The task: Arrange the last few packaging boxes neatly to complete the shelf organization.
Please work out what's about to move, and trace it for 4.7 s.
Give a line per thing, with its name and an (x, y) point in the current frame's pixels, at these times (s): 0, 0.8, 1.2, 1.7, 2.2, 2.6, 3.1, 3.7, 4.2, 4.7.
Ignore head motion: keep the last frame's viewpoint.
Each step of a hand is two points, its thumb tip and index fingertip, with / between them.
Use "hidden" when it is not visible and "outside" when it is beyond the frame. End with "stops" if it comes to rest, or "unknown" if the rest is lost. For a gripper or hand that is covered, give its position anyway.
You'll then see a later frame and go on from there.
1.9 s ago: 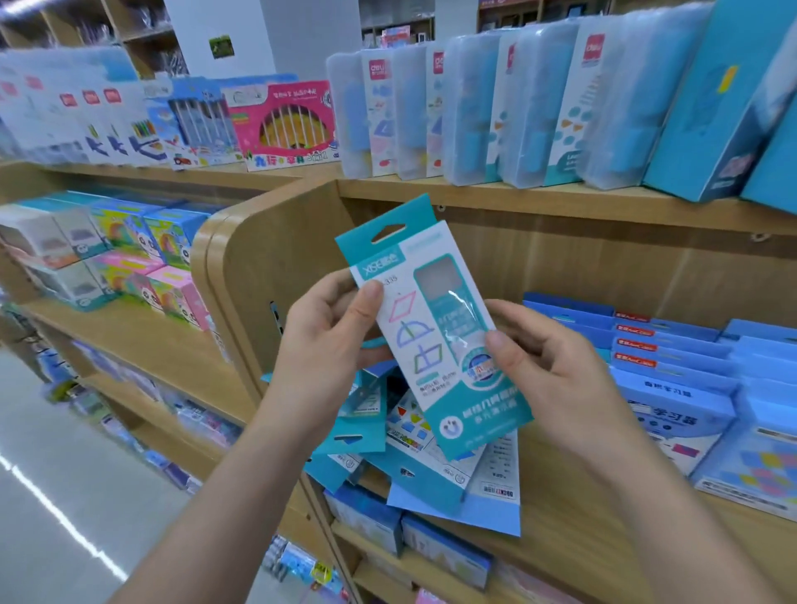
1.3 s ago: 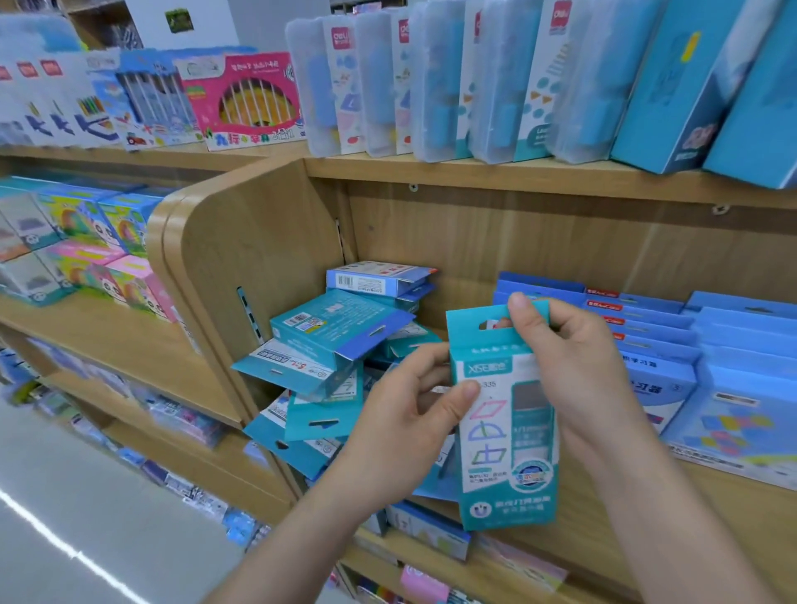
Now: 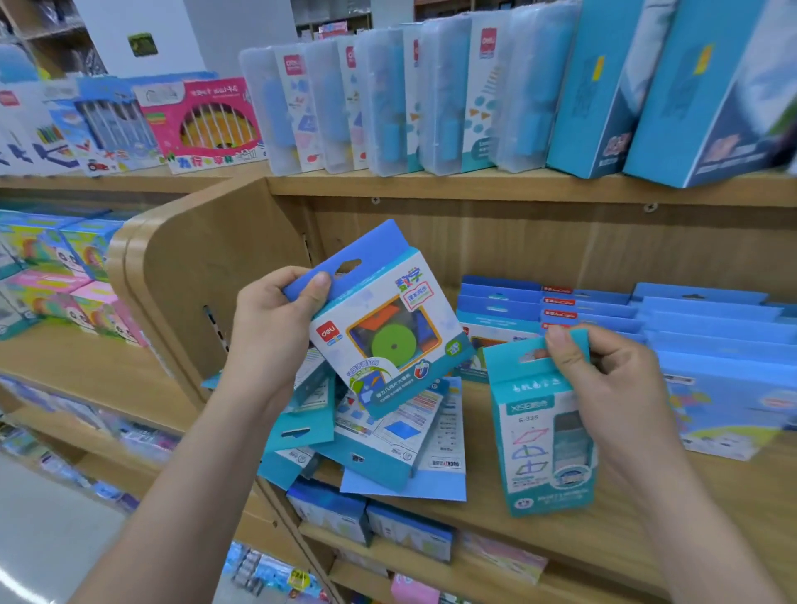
tall teal and white geometry box: (544, 426) (754, 474) (742, 461) (676, 441) (659, 427) (668, 430) (689, 434) outside outside outside
blue and teal box with green disc: (386, 324) (528, 359) (491, 336) (501, 358) (495, 357) stops
left hand: (326, 269)/(334, 286) (496, 309)/(509, 314) (467, 292)/(478, 296) (515, 328)/(478, 294) (491, 359)/(470, 297) (629, 396)/(628, 380) (634, 411)/(637, 405) outside outside outside
right hand: (549, 328)/(536, 355) outside outside/(783, 403) (725, 366)/(700, 403) (697, 346)/(662, 376) (698, 348)/(669, 366) (753, 419)/(724, 401) outside outside outside

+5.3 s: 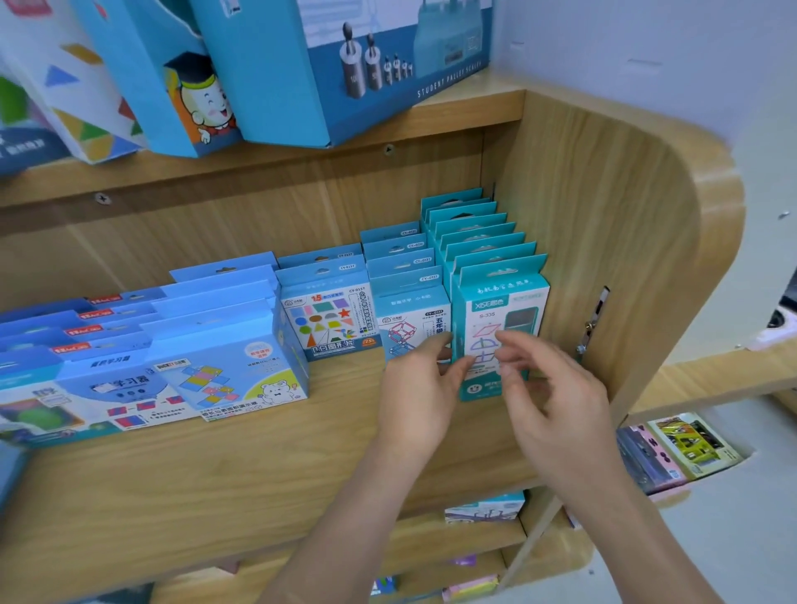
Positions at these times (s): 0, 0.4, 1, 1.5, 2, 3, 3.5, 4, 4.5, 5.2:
light blue box with cartoon bear: outside outside outside outside outside (176, 475) (207, 481) (227, 406) (251, 370) (243, 365)
teal box with blue and yellow shapes: outside outside outside outside outside (4, 513) (49, 513) (23, 486) (180, 464) (214, 444)
left hand: (468, 353)/(453, 327) (360, 418)/(385, 401) outside outside outside outside outside outside (117, 481)/(107, 405) (177, 472)/(150, 389)
right hand: (506, 369)/(496, 332) (436, 381)/(417, 376) (94, 553)/(43, 565) outside outside (201, 441)/(189, 447) (233, 461)/(241, 452) (230, 414)/(221, 362) (243, 399)/(264, 320) (271, 375)/(241, 344)

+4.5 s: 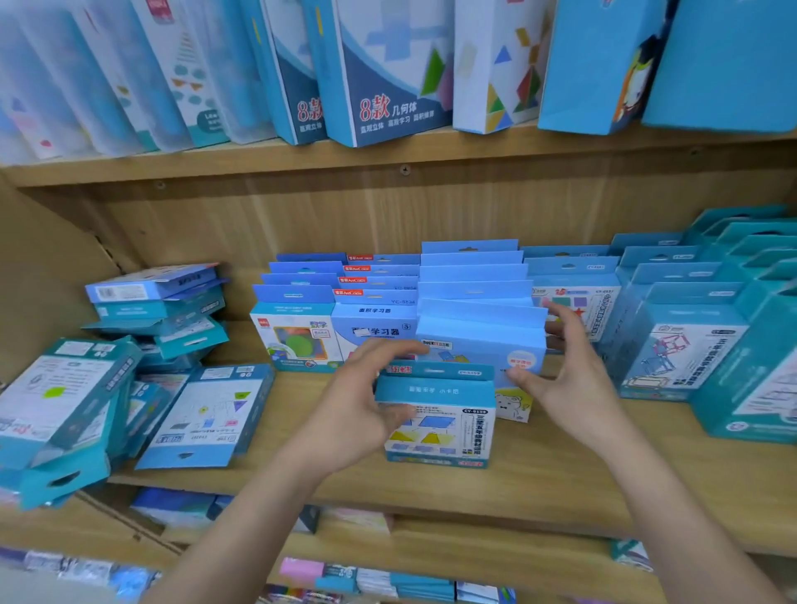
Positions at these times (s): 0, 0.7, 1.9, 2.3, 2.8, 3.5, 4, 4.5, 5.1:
teal box with blue and yellow shapes: (436, 415) (447, 406) (425, 413) (362, 406) (241, 396) (258, 400) (300, 402) (375, 413) (439, 425)
tall teal and white geometry box: (72, 461) (72, 461) (72, 461) (72, 461) (72, 461) (72, 461) (72, 461) (158, 352) (287, 397)
teal box with white printed panel: (52, 396) (52, 396) (52, 396) (52, 396) (52, 396) (140, 391) (223, 416) (326, 433) (326, 433)
left hand: (414, 413)/(430, 345) (443, 421)/(427, 341) (385, 423)/(381, 383) (303, 414)/(301, 379) (80, 514)/(51, 409) (81, 517)/(110, 444) (126, 516)/(157, 472) (105, 303)/(120, 327) (235, 354)/(246, 365)
right hand: (505, 370)/(537, 301) (530, 355)/(510, 319) (444, 401)/(450, 352) (383, 380)/(395, 358) (239, 373)/(251, 357) (240, 382)/(257, 366) (288, 392)/(291, 371) (366, 417)/(372, 390) (427, 441)/(461, 410)

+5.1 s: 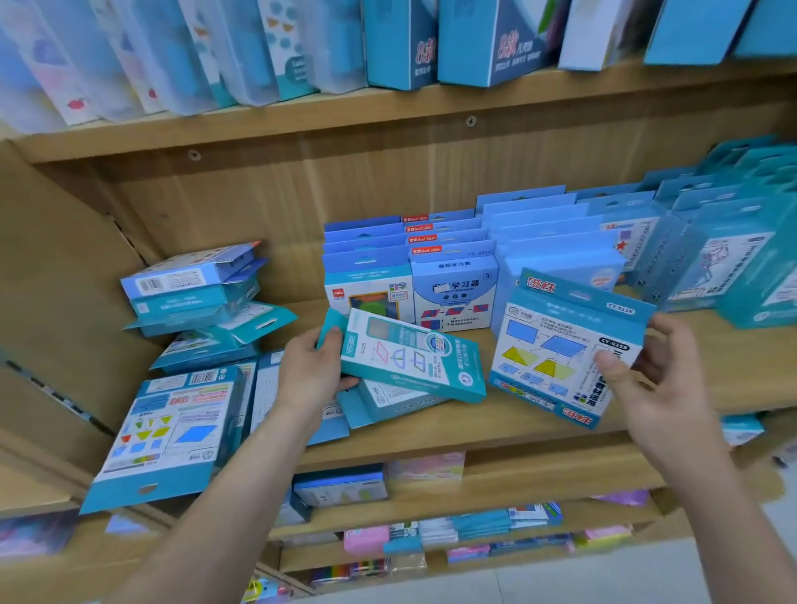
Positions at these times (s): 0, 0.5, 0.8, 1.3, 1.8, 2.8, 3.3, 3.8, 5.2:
teal box with blue and yellow shapes: (569, 349) (588, 334) (601, 329) (615, 314) (626, 315) (687, 298) (484, 254) (400, 209) (334, 220)
tall teal and white geometry box: (405, 355) (436, 348) (457, 324) (517, 309) (512, 308) (399, 317) (369, 371) (333, 381) (247, 287)
left hand: (333, 324)/(351, 332) (377, 306)/(390, 328) (425, 268)/(419, 303) (483, 268)/(491, 285) (499, 323)/(509, 264) (367, 313)/(317, 239) (337, 349)/(326, 334) (295, 345)/(268, 324) (235, 224)/(232, 221)
right hand: (601, 351)/(630, 318) (610, 344)/(636, 308) (626, 343)/(648, 303) (636, 320)/(639, 288) (633, 326)/(641, 274) (707, 281)/(709, 234) (512, 249)/(522, 195) (447, 193)/(466, 169) (355, 190)/(366, 169)

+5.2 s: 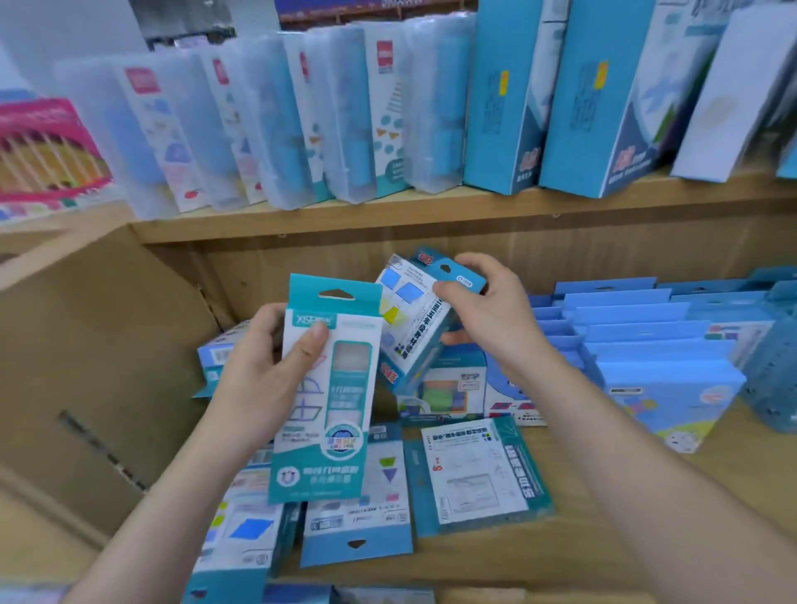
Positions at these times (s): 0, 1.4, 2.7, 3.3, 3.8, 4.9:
teal box with blue and yellow shapes: (417, 318) (357, 341) (352, 349) stops
tall teal and white geometry box: (326, 389) (277, 426) (536, 410) outside outside outside
left hand: (324, 325)/(318, 317) (284, 355)/(268, 339) (468, 276)/(469, 334) outside outside (697, 418)/(719, 410)
right hand: (437, 283)/(449, 261) (351, 330)/(363, 310) (525, 406)/(554, 314) outside outside (731, 417)/(713, 385)

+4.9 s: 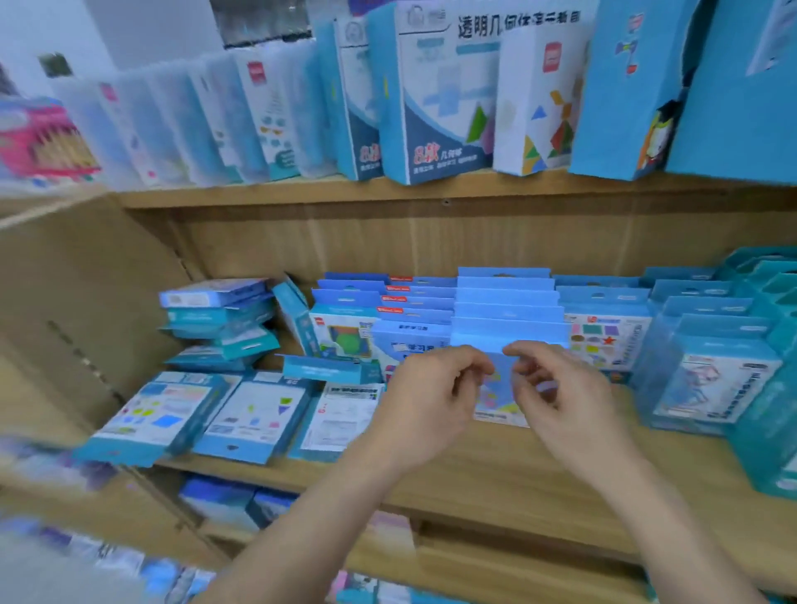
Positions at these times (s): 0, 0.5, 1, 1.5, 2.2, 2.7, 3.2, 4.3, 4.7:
blue and teal box with green disc: (330, 370) (330, 370) (318, 366) (310, 363) stops
teal box with blue and yellow shapes: (294, 316) (294, 316) (298, 328) (304, 330) (302, 328) (292, 319) (294, 320) (292, 308) (290, 302)
stack of blue and teal boxes: (215, 305) (215, 305) (215, 305) (215, 305) (215, 305) (215, 305) (215, 305) (196, 295) (199, 301)
left hand: (466, 372)/(492, 371) (207, 306)/(241, 285) (275, 326)/(290, 298) (282, 325)/(296, 301) (278, 312)/(292, 282) (214, 327)/(241, 272) (214, 336)/(251, 311) (154, 289)/(154, 271) (154, 298)/(161, 286)
right hand: (517, 382)/(500, 352) (300, 377)/(303, 336) (310, 346)/(318, 356) (308, 311)/(303, 274) (272, 327)/(317, 316) (278, 313)/(293, 286) (277, 313)/(279, 292) (301, 294)/(284, 273) (274, 312)/(261, 300)

